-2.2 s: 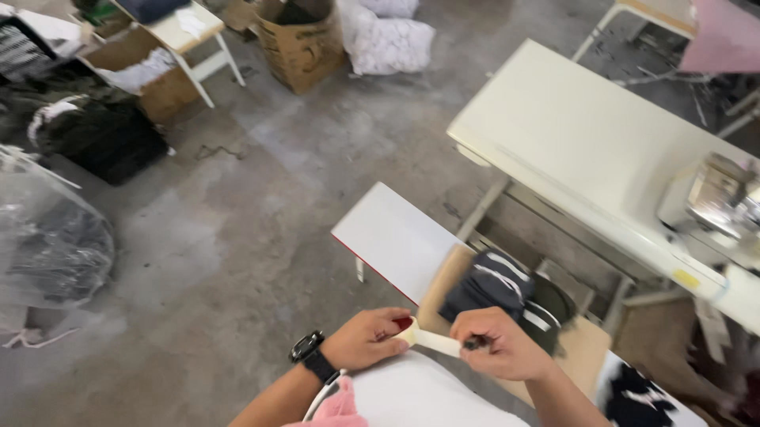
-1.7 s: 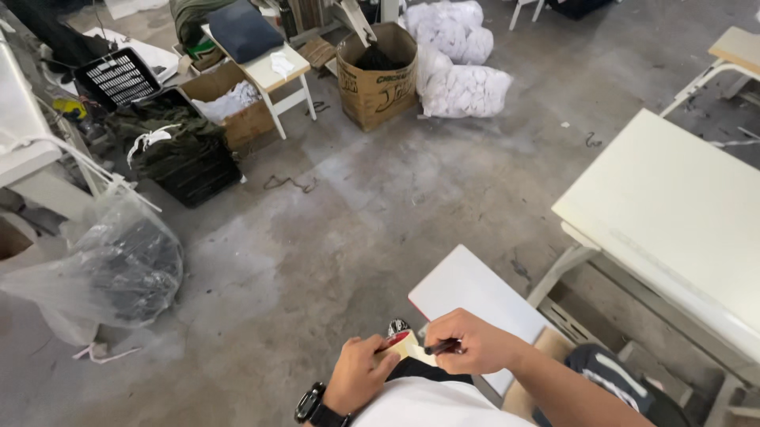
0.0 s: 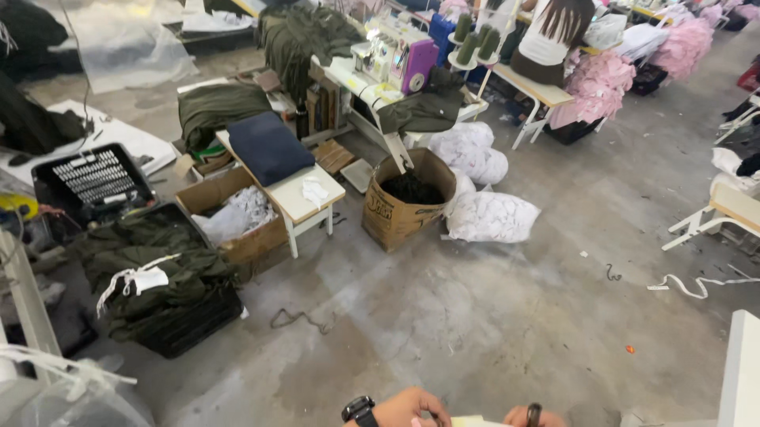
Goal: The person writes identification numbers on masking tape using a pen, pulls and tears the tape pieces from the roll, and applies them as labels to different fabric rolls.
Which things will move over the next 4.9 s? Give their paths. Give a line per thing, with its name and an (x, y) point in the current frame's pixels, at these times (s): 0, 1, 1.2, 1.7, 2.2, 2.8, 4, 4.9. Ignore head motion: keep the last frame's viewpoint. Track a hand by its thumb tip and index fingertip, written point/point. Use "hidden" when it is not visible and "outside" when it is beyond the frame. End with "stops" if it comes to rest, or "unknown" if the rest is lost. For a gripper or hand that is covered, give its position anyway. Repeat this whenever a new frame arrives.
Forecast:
masking tape roll: (468, 422) outside outside outside outside outside outside outside
black ballpoint pen: (533, 414) outside (497, 426) (499, 424) (495, 421) (491, 425) outside outside
left hand: (438, 426)/outside outside outside outside outside outside outside outside
right hand: (507, 420)/(509, 424) outside outside outside outside outside outside outside

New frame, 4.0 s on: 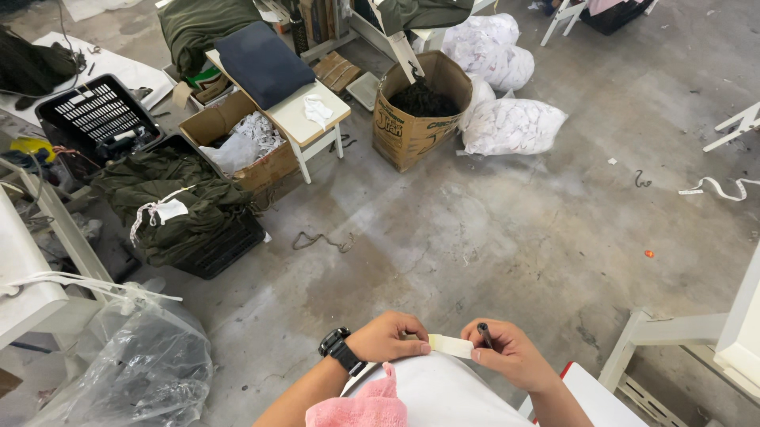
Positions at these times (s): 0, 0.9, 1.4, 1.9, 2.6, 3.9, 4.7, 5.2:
right hand: (475, 358)/(481, 363) (470, 362)/(477, 368) (472, 365)/(479, 370) (471, 366)/(477, 372) (470, 366)/(476, 371) (469, 369)/(476, 375) stops

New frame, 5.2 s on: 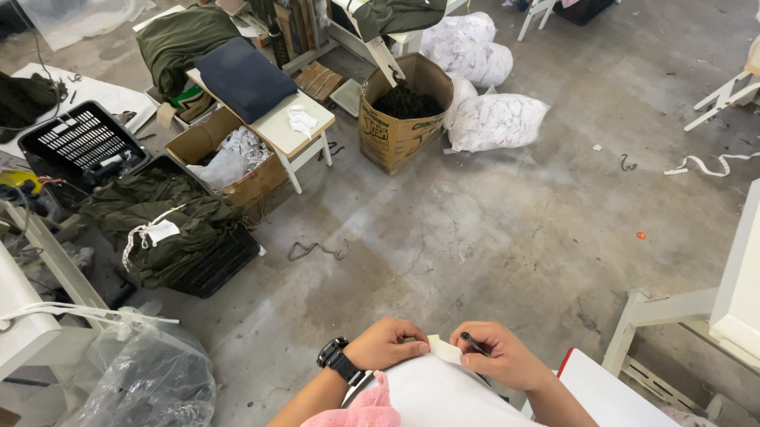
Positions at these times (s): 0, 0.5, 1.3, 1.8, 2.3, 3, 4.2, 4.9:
masking tape roll: (438, 346) (438, 343) (439, 343) (442, 343) (450, 351) outside outside outside
black ballpoint pen: (473, 343) (473, 341) (475, 339) (480, 334) (496, 342) outside outside outside
left hand: (428, 352)/(428, 355) (428, 350)/(428, 352) (429, 347)/(429, 349) (432, 348)/(430, 353) (437, 357)/(437, 363) outside outside outside
right hand: (467, 365)/(473, 370) (466, 362)/(475, 366) (467, 360)/(474, 365) (471, 357)/(475, 361) (485, 364)/(494, 369) outside outside outside

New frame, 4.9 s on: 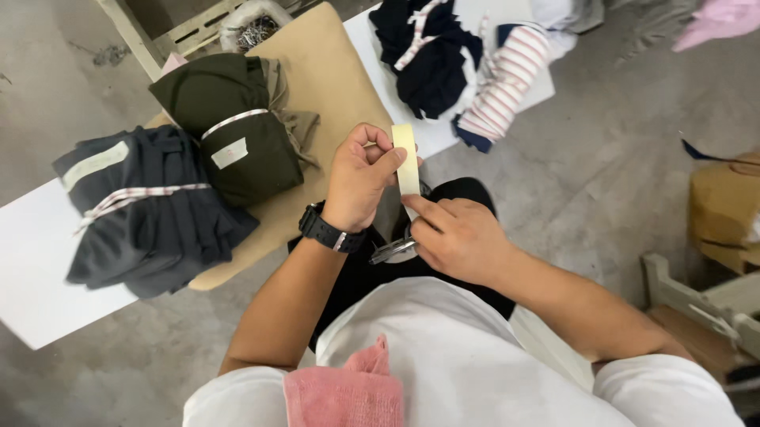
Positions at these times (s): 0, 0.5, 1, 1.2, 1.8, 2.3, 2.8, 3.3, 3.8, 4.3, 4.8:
masking tape roll: (405, 154) (345, 152) (414, 176) (406, 188) (381, 226) (383, 239) (384, 236) (391, 229) (390, 251) (393, 251) (395, 238)
black ballpoint pen: (394, 250) (398, 256) (404, 264) (406, 268) (373, 315) (413, 276) (485, 189) (449, 279) (584, 186) (563, 267) (472, 321)
left hand: (408, 150)/(394, 146) (315, 195)/(311, 178) unknown
right hand: (416, 233)/(426, 234) (374, 237)/(378, 237) (405, 247)/(379, 227) (419, 281)/(379, 271) (398, 296)/(399, 292) (426, 281)/(426, 285) (431, 218)/(420, 211) (406, 307)/(409, 242) (493, 209)/(504, 199) (470, 254)/(484, 249) (430, 282)/(431, 275)

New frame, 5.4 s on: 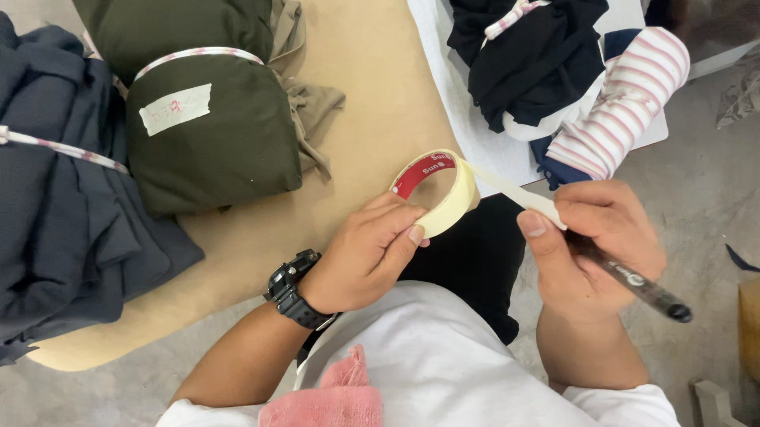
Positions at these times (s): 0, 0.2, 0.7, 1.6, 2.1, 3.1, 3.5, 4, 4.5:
masking tape roll: (433, 192) (436, 193) (434, 188) (437, 182) (434, 206) (430, 207) (429, 206) stops
black ballpoint pen: (623, 275) (652, 271) (508, 310) (429, 295) (581, 229) (535, 246) (562, 251) (552, 253) (551, 246)
left hand: (419, 233)/(425, 249) (422, 235)/(426, 251) (430, 226)/(433, 245) (425, 222)/(430, 237) (421, 226)/(427, 235) (422, 218)/(444, 215) (426, 218)/(442, 219) (426, 220)/(426, 228) (424, 222)/(402, 236)
right hand: (531, 217)/(552, 224) (543, 214)/(564, 225) (466, 239)/(469, 236) (420, 265)/(424, 241) (593, 242)/(488, 220) (468, 232)/(491, 222) (477, 219)/(507, 233) stops

